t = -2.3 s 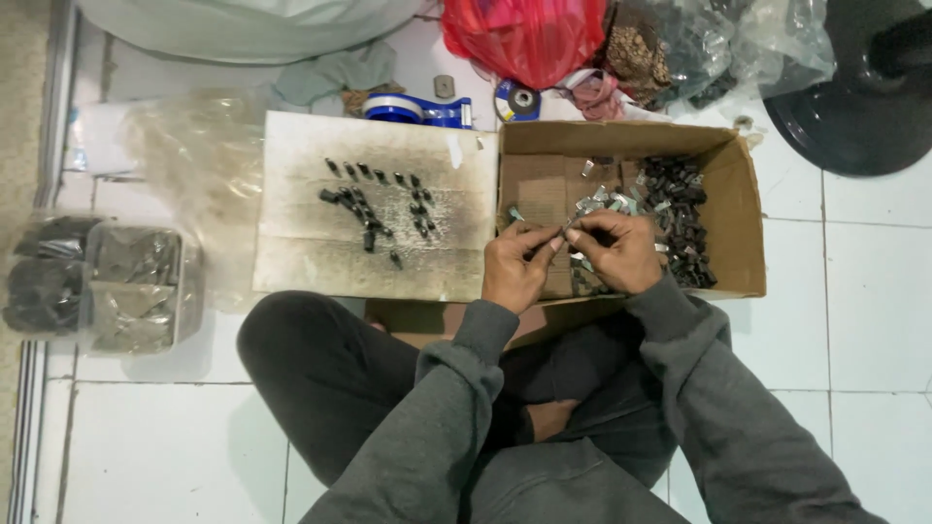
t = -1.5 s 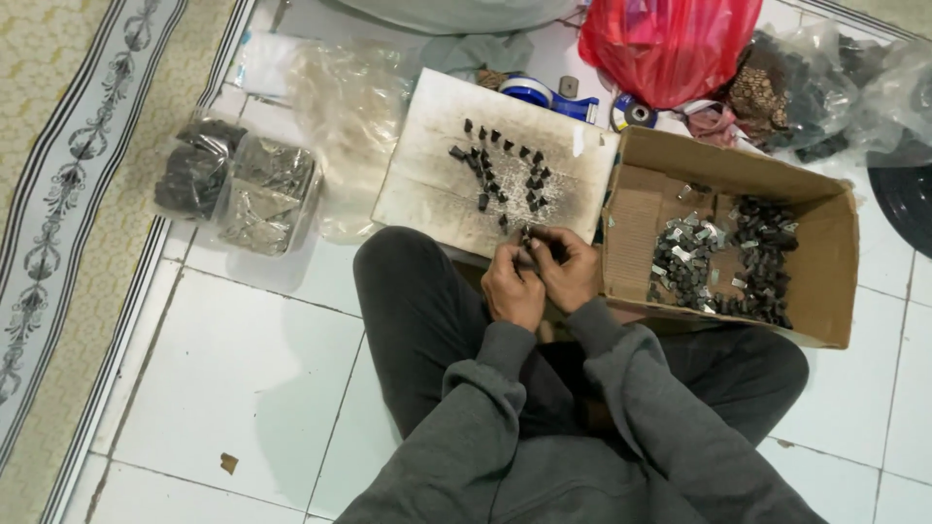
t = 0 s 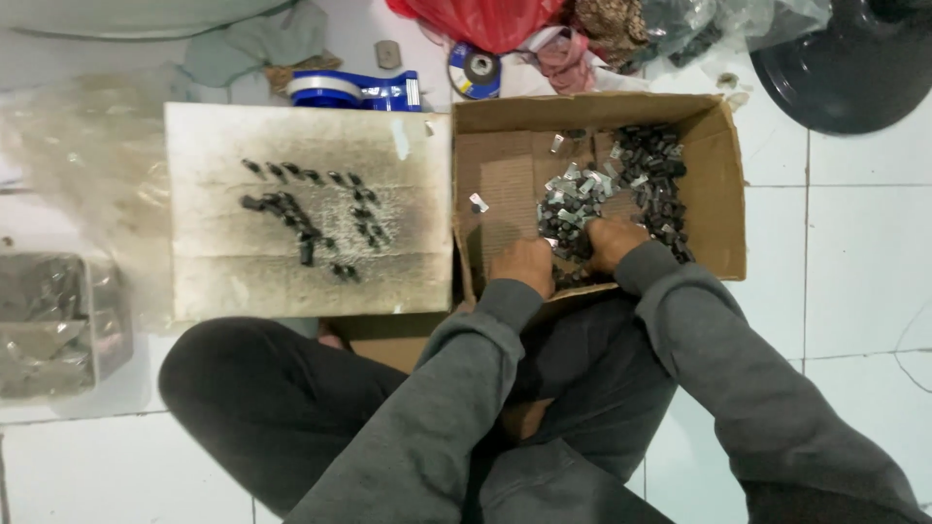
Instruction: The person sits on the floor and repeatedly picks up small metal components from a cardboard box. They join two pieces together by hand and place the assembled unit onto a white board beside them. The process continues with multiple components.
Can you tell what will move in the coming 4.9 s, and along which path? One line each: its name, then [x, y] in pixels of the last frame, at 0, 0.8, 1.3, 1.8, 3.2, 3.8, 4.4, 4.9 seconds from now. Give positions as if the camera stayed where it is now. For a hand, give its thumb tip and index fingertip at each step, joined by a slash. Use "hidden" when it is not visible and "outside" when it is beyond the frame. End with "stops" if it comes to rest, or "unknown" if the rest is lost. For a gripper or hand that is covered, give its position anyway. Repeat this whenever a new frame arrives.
small black metal component: hidden hidden [625, 223] [592, 215] [568, 215] [512, 220] [421, 250] [422, 257]
left hand: [541, 276]/[538, 265] [578, 271]/[579, 276] [571, 244]/[568, 224] [595, 212]/[582, 210] [535, 204]/[533, 199] [483, 216]/[481, 205] [411, 257]/[405, 243] [414, 264]/[408, 253]
right hand: [587, 264]/[594, 241] [601, 256]/[603, 246] [617, 231]/[624, 218] [585, 224]/[588, 209] [569, 219]/[572, 210] [513, 215]/[523, 198] [428, 252]/[435, 241] [436, 263]/[429, 254]

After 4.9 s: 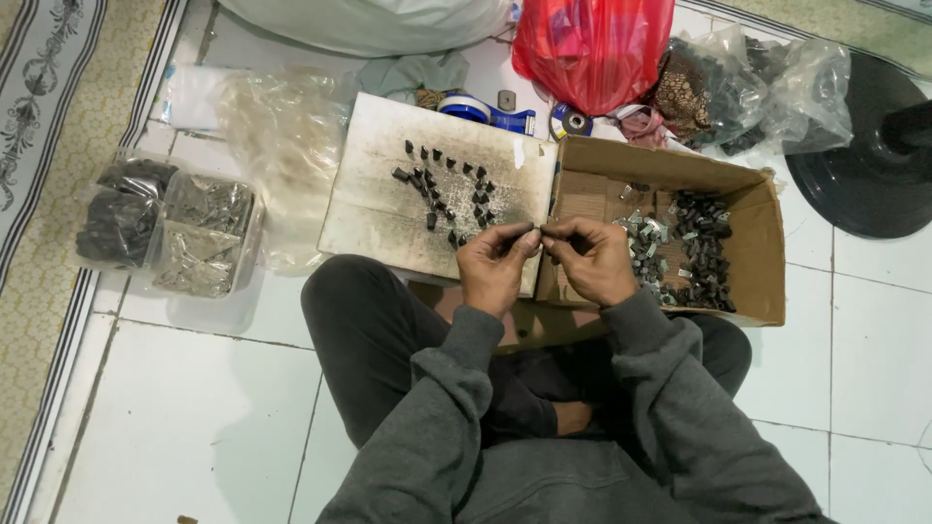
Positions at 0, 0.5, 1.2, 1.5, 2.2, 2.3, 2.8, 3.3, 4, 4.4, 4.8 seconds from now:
small black metal component: [539, 230] [537, 238] [481, 246] stops
small black metal component: hidden hidden hidden hidden hidden hidden [638, 259] [653, 243] [575, 247] [554, 248] [560, 251]
left hand: [534, 232]/[528, 225] [526, 237]/[524, 231] [477, 270]/[482, 278] [473, 272]/[478, 283] [606, 261]/[607, 254] [615, 262]/[613, 253] [601, 266]/[598, 267] [634, 253]/[633, 242] [561, 249]/[554, 237] [552, 252]/[543, 239] [558, 258]/[550, 245]
right hand: [547, 237]/[545, 228] [543, 243]/[542, 231] [494, 258]/[490, 234] [495, 258]/[491, 234] [667, 245]/[667, 239] [659, 257]/[661, 247] [636, 268]/[637, 260] [654, 243]/[657, 237] [585, 246]/[590, 238] [564, 251]/[573, 242] [567, 254]/[574, 248]

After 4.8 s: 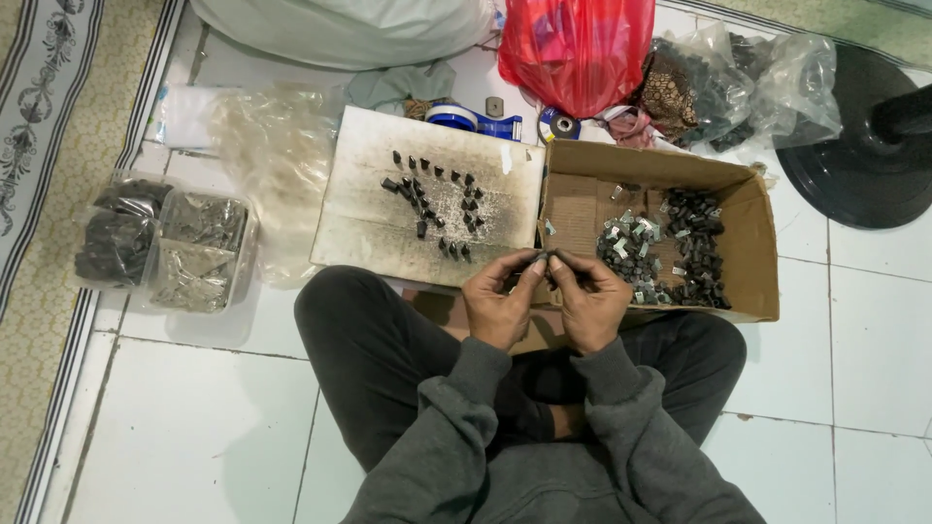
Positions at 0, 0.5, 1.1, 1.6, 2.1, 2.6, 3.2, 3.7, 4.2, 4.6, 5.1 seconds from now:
small black metal component: [546, 256] [546, 261] [553, 263] [556, 272] [562, 271] [555, 259] [552, 262] [523, 270] [461, 272] [437, 257] [442, 264]
left hand: [544, 263]/[535, 250] [545, 264]/[541, 251] [548, 256]/[545, 245] [556, 261]/[550, 252] [558, 263]/[552, 253] [550, 260]/[544, 248] [548, 265]/[546, 252] [516, 267]/[504, 258] [454, 284]/[450, 273] [425, 270]/[417, 264] [432, 275]/[418, 263]
right hand: [553, 259]/[561, 252] [547, 267]/[554, 262] [555, 269]/[558, 253] [557, 279]/[561, 264] [555, 276]/[559, 263] [560, 263]/[563, 256] [554, 266]/[557, 260] [528, 273]/[529, 261] [473, 276]/[471, 266] [454, 268]/[451, 262] [463, 275]/[457, 266]

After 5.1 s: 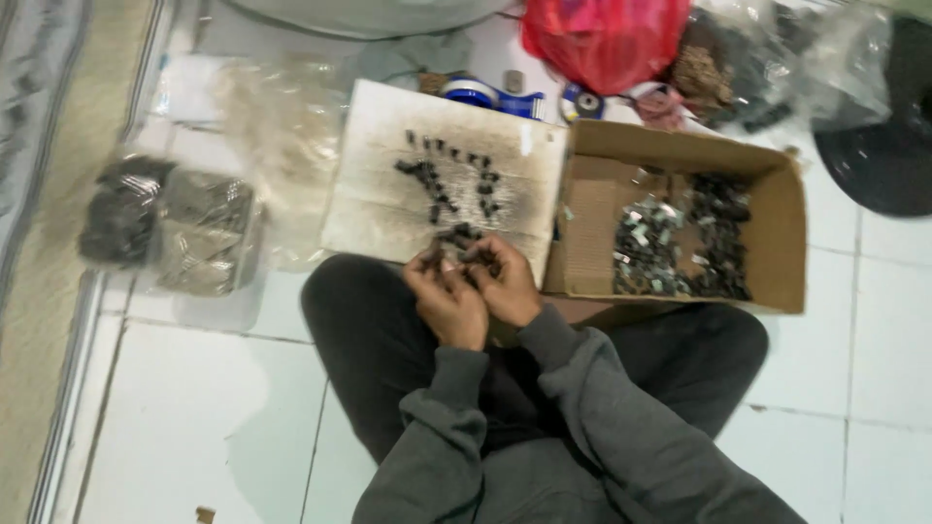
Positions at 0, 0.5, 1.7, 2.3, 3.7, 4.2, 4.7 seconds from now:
small black metal component: hidden hidden [680, 261] [689, 223] [563, 256] stops
left hand: [442, 265]/[428, 253] [610, 255]/[609, 244] [645, 229]/[646, 220] [632, 230]/[640, 219] [559, 257]/[557, 243] [554, 254]/[555, 237] [553, 263]/[554, 247]
right hand: [473, 264]/[468, 255] [674, 233]/[678, 224] [670, 271]/[683, 258] [683, 232]/[694, 226] [568, 263]/[567, 252] [568, 257]/[571, 242] [560, 265]/[564, 253]

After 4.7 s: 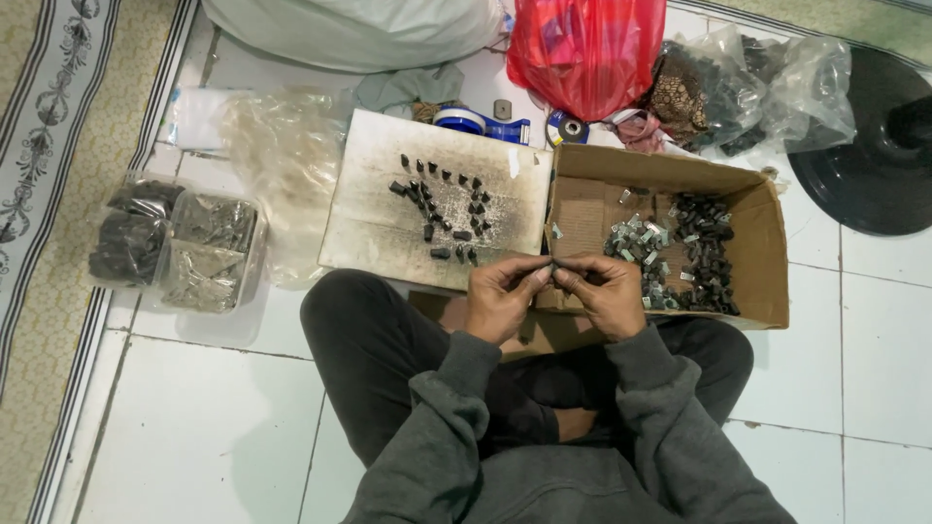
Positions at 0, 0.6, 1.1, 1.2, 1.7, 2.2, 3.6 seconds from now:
small black metal component: [553, 265] [509, 244] [500, 179] [501, 179] [509, 185] [489, 180] [489, 180]
left hand: [549, 268]/[549, 253] [503, 255]/[489, 231] [497, 199]/[482, 170] [500, 196]/[487, 165] [494, 186]/[478, 154] [603, 212]/[600, 190] [643, 288]/[645, 275]
right hand: [555, 271]/[559, 260] [525, 247]/[526, 236] [513, 184]/[513, 158] [514, 184]/[513, 157] [519, 186]/[518, 163] [681, 206]/[684, 195] [668, 301]/[670, 297]

